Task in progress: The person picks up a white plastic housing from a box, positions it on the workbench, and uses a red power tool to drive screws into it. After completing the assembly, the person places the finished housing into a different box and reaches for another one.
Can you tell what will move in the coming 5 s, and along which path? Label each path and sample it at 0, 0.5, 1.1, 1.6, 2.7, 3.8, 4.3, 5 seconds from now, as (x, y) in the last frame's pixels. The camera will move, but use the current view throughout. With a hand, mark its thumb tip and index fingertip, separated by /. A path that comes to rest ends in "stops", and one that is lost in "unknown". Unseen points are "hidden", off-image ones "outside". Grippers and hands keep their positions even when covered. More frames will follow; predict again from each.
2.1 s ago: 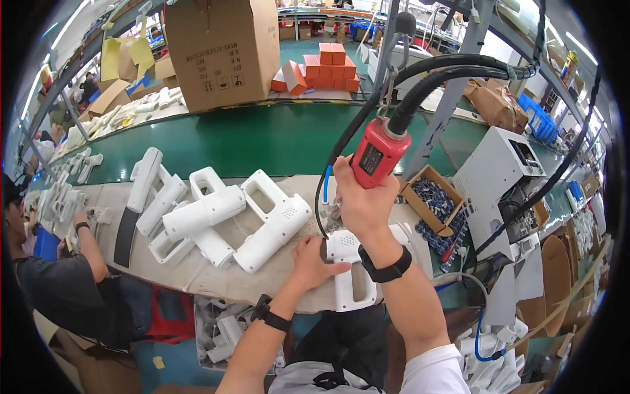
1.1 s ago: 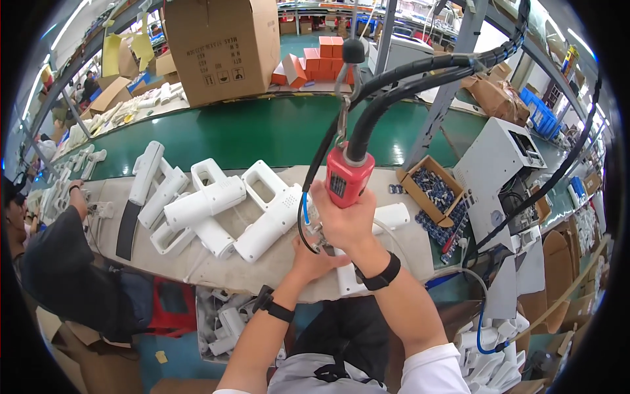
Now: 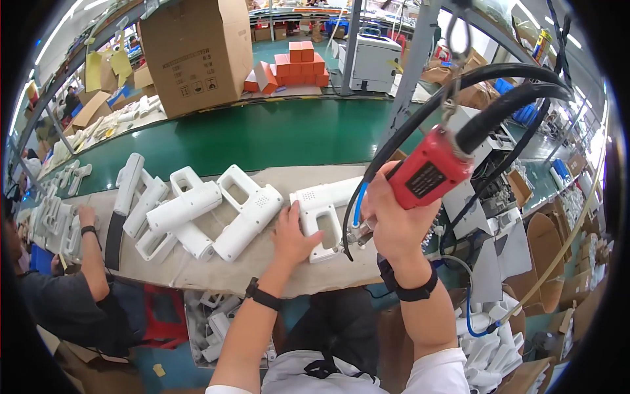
red power screwdriver: (425, 172) (368, 185) (339, 190) (394, 152) (274, 158) (363, 135) (439, 184) (442, 187)
white plastic housing: (325, 205) (316, 209) (309, 202) (297, 256) (490, 356) hidden hidden hidden
white plastic housing: (250, 216) (250, 216) (250, 216) (250, 216) (337, 246) (322, 237) (314, 241) (306, 237)
left hand: (320, 234)/(295, 203) (321, 234)/(298, 203) (314, 233)/(300, 206) (281, 285)/(267, 250) (317, 291)/(312, 256) (287, 259)/(288, 244) (359, 273)/(355, 250) (341, 268)/(339, 259)
right hand: (373, 173)/(377, 175) (342, 188)/(347, 191) (300, 200)/(305, 204) (381, 203)/(398, 180) (479, 372)/(470, 369) (340, 138)/(348, 134) (403, 188)/(403, 187) (406, 194)/(410, 189)

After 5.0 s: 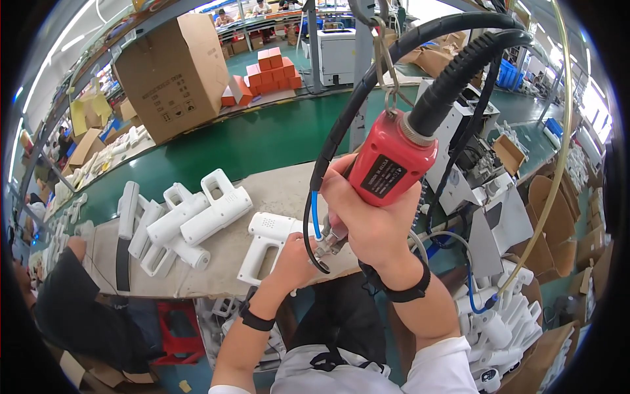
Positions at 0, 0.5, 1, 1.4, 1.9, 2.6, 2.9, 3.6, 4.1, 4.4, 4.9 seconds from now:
red power screwdriver: (390, 164) (404, 162) (364, 163) (335, 167) (365, 166) (374, 157) (382, 158) (409, 161) (366, 166) (342, 173) (319, 145)
white plastic housing: (280, 233) (279, 232) (276, 230) (275, 232) (274, 237) (269, 236) (275, 237) (275, 237) (284, 236) (284, 236) (300, 238)
left hand: (322, 260)/(318, 251) (336, 252)/(329, 233) (331, 253)/(323, 227) (331, 252)/(320, 229) (335, 239)/(318, 219) (319, 249)/(321, 227) (317, 247)/(320, 242) (321, 245)/(327, 236) (289, 254)/(278, 214) (287, 259)/(275, 227) (309, 254)/(288, 227)
right hand: (325, 175)/(332, 170) (337, 169)/(343, 163) (324, 165)/(327, 164) (308, 170)/(314, 167) (317, 170)/(323, 170) (315, 170)/(322, 164) (319, 176)/(326, 170) (330, 172)/(339, 165) (322, 172)/(326, 170) (309, 178)/(313, 181) (271, 153)/(278, 154)

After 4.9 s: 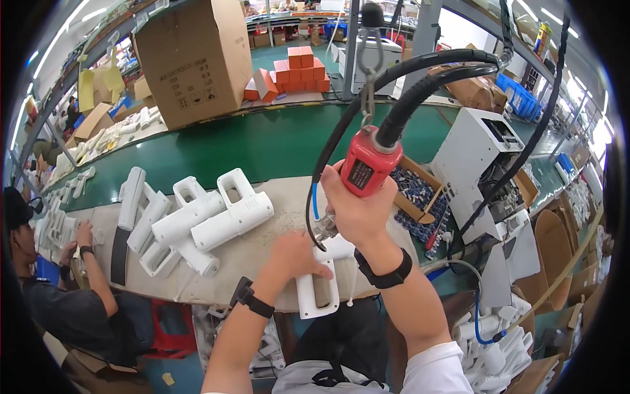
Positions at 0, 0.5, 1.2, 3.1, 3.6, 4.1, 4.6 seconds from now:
red power screwdriver: (368, 164) (352, 174) (331, 167) (425, 183) (354, 174) (407, 180) (384, 193)
left hand: (331, 273)/(310, 241) (335, 279)/(316, 244) (296, 241)/(293, 224) (330, 266)/(318, 228) (332, 272)/(313, 243) (330, 261)/(314, 237) (321, 269)/(302, 232)
right hand: (325, 169)/(331, 172) (323, 176)/(327, 177) (314, 177)/(324, 163) (372, 187)/(377, 182) (322, 181)/(325, 182) (358, 184)/(370, 172) (339, 193)/(342, 192)

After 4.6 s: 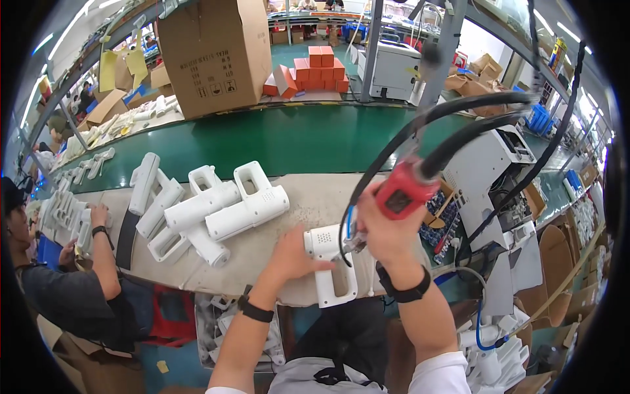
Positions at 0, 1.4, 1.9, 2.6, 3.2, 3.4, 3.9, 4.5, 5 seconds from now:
red power screwdriver: (404, 191) (336, 180) (395, 167) (454, 173) (443, 197) (414, 206) (406, 215) (378, 192) (410, 183)
white plastic housing: (335, 247) (340, 253) (340, 248) (341, 224) (340, 220) (340, 218) (325, 227) (330, 267) (331, 333)
left hand: (330, 265)/(314, 227) (335, 269)/(311, 228) (335, 268)/(305, 226) (335, 258)/(310, 228) (332, 252)/(307, 222) (332, 250)/(307, 220) (333, 250)/(307, 221) (319, 250)/(305, 224) (267, 337)/(251, 292)
right hand: (360, 189)/(363, 188) (306, 186)/(309, 186) (337, 176)/(343, 171) (387, 179)/(390, 177) (390, 203)/(394, 203) (376, 208)/(379, 210) (348, 226)/(355, 224) (329, 210)/(341, 193) (358, 346)/(367, 319)

